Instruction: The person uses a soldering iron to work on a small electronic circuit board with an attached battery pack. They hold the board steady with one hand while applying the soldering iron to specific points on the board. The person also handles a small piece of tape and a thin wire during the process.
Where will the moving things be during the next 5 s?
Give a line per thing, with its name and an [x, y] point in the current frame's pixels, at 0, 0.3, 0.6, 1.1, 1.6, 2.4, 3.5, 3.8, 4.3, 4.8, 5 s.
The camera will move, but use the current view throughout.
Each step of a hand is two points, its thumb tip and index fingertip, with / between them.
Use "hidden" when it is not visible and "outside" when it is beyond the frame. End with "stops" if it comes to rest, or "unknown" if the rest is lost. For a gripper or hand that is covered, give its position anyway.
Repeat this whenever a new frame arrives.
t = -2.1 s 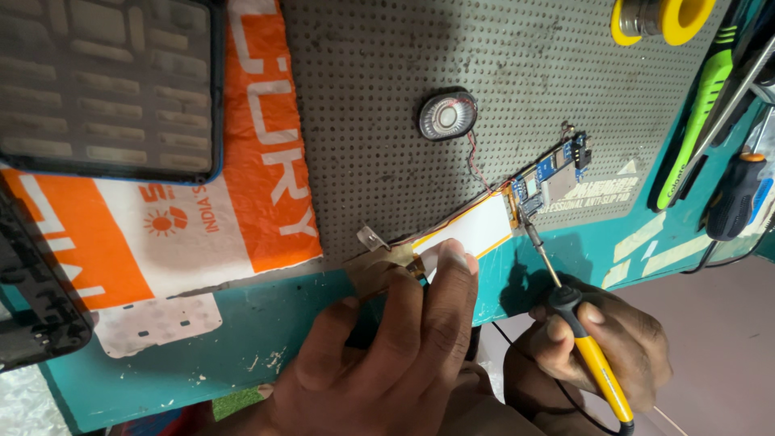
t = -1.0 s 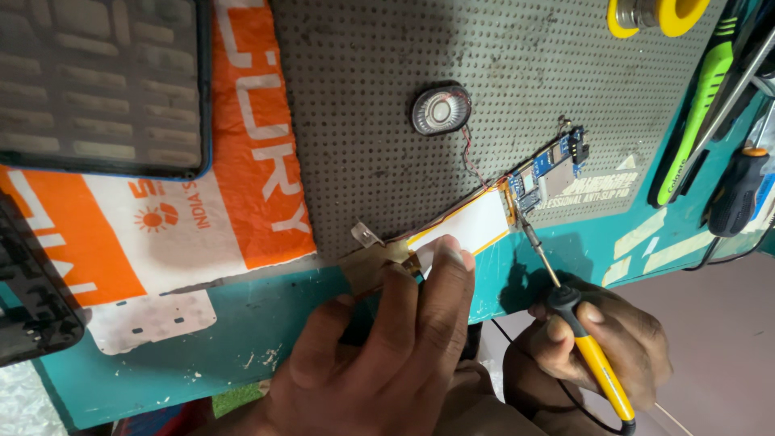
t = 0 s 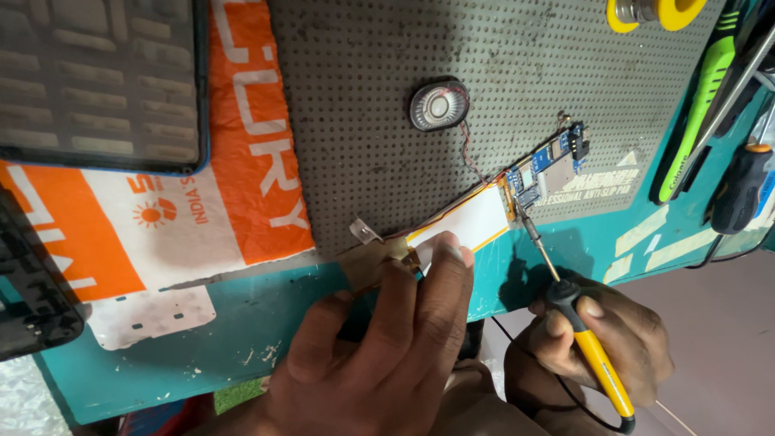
left hand: [438, 289]/[444, 247] [436, 293]/[443, 248] [434, 294]/[441, 252] [433, 293]/[439, 253] [433, 292]/[440, 250] [431, 291]/[438, 249] [435, 283]/[443, 246] [434, 279]/[443, 247] stops

